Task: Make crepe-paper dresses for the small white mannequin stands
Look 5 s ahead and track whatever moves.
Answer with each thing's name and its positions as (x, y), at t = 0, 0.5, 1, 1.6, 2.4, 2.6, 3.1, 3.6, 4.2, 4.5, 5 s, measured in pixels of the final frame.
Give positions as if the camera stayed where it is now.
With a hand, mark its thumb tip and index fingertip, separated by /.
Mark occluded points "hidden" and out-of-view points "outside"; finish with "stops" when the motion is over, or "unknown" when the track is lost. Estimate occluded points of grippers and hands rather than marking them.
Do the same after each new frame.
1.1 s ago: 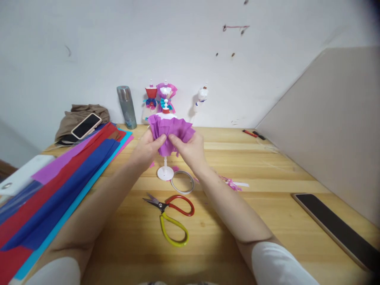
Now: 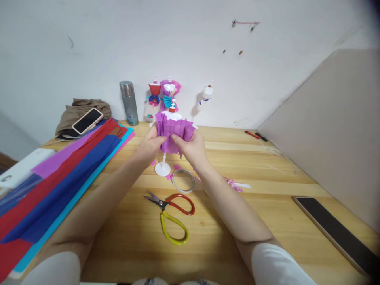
left hand: (170, 138)/(173, 118) (169, 139)/(179, 125) (173, 132)/(178, 115) (173, 132)/(174, 116) (173, 132)/(176, 122) (174, 132)/(176, 123) (178, 137)/(177, 120) (176, 136)/(177, 119) (175, 138)/(177, 124) stops
right hand: (170, 135)/(174, 138) (171, 135)/(176, 139) (173, 134)/(173, 129) (173, 135)/(175, 134) (174, 134)/(178, 135) (173, 134)/(178, 139) (173, 133)/(177, 133) (175, 142)/(176, 134) (178, 140)/(180, 138) (174, 139)/(180, 139) (180, 145)/(180, 143)

